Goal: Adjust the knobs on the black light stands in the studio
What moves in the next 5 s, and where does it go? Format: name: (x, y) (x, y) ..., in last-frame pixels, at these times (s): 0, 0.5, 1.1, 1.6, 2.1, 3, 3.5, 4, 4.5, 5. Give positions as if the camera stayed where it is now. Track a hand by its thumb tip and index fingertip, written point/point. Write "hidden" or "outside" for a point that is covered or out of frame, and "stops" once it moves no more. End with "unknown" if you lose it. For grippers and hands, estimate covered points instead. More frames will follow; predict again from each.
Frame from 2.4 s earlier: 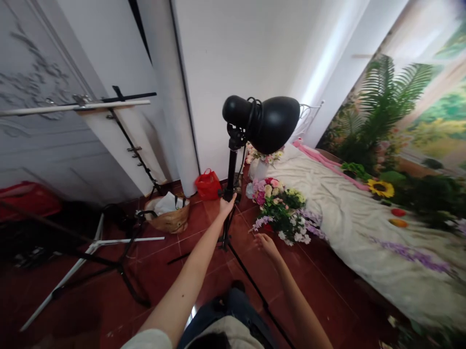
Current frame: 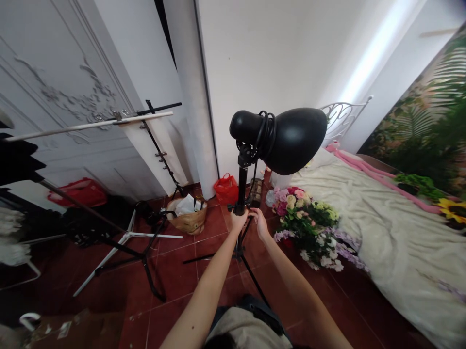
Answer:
black light stand with dome lamp: (242, 186) (244, 187) (245, 186) (247, 160) (245, 165) stops
right hand: (259, 209)/(251, 209) (247, 224)/(250, 215) (234, 208)/(235, 209) (229, 179)/(235, 183) (230, 183)/(234, 182) (254, 212)/(253, 208) (250, 210)/(251, 210) (250, 211)/(250, 223) (247, 210)/(250, 219) (252, 219)/(248, 214)

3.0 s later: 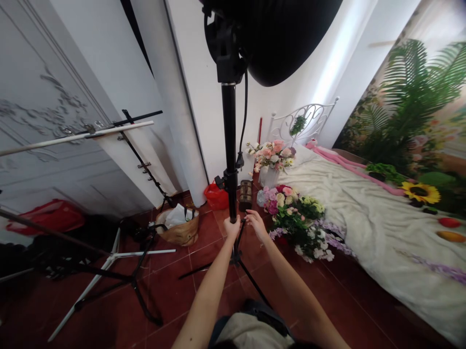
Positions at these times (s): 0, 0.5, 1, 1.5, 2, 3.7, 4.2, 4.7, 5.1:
left hand: (240, 215)/(239, 221) (240, 215)/(239, 220) (239, 215)/(239, 221) (240, 216)/(239, 222) (240, 216)/(239, 221) (243, 217)/(240, 219) (247, 231)/(240, 225) outside unknown
right hand: (247, 217)/(246, 213) (243, 215)/(244, 215) (243, 216)/(244, 229) (241, 216)/(244, 225) (246, 224)/(242, 219) unknown

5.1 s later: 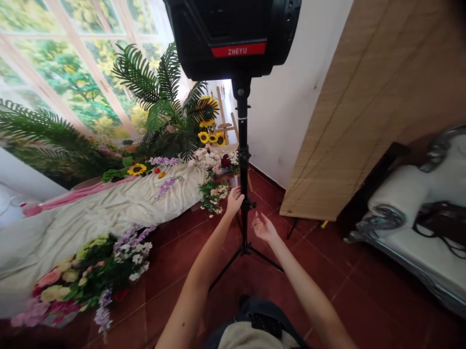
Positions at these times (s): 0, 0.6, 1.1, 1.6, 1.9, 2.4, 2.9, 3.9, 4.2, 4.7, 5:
black light stand with ZHEYU studio light: (243, 153) (243, 152) (243, 151) (243, 152) (243, 153) (244, 153) (244, 150) (244, 178) stops
right hand: (259, 213)/(256, 214) (254, 201)/(260, 204) (253, 201)/(257, 205) (253, 211)/(257, 209) (254, 203)/(256, 204) (245, 185)/(251, 173) (234, 159)/(238, 159) (236, 189)/(241, 189) (236, 190)/(241, 190) (247, 201)/(249, 193) (255, 200)/(255, 197)

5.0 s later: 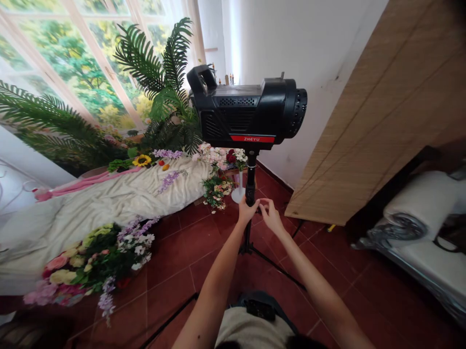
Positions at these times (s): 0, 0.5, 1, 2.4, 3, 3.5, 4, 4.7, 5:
left hand: (258, 200)/(254, 199) (257, 198)/(253, 199) (256, 198)/(253, 200) (190, 314)/(191, 317) unknown
right hand: (261, 205)/(261, 201) (262, 206)/(261, 213) (259, 212)/(264, 218) (259, 214)/(261, 213) (186, 284)/(190, 275) outside outside outside outside

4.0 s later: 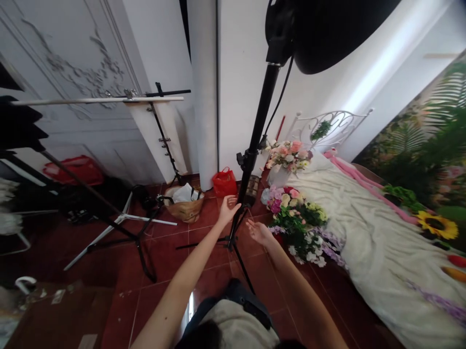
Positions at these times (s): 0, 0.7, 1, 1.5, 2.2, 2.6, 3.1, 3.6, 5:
black light stand with dome lamp: (250, 157) (250, 155) (249, 153) (249, 154) (248, 156) (249, 156) (249, 154) (250, 155) (257, 132)
left hand: (241, 204)/(235, 197) (249, 194)/(246, 200) (249, 194)/(246, 201) (249, 195)/(247, 200) (247, 195)/(245, 200) (248, 195)/(245, 200) (247, 195)/(246, 200) (247, 195)/(246, 200) (248, 201)/(245, 202)
right hand: (253, 222)/(251, 220) (251, 205)/(250, 204) (252, 206)/(250, 203) (253, 209)/(249, 200) (250, 203)/(246, 197) (249, 203)/(246, 197) (247, 209)/(246, 203) unknown

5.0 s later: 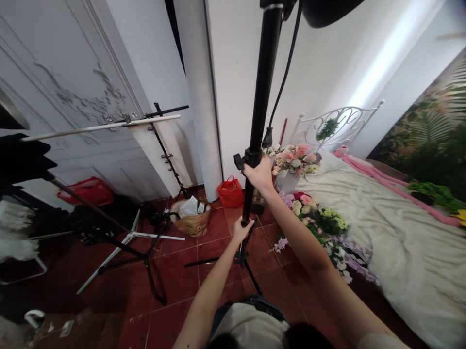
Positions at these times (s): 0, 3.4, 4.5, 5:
black light stand with dome lamp: (254, 153) (248, 196) (250, 198) (252, 209)
right hand: (241, 163)/(246, 162) (256, 219)/(256, 220) (270, 241)/(266, 250) unknown

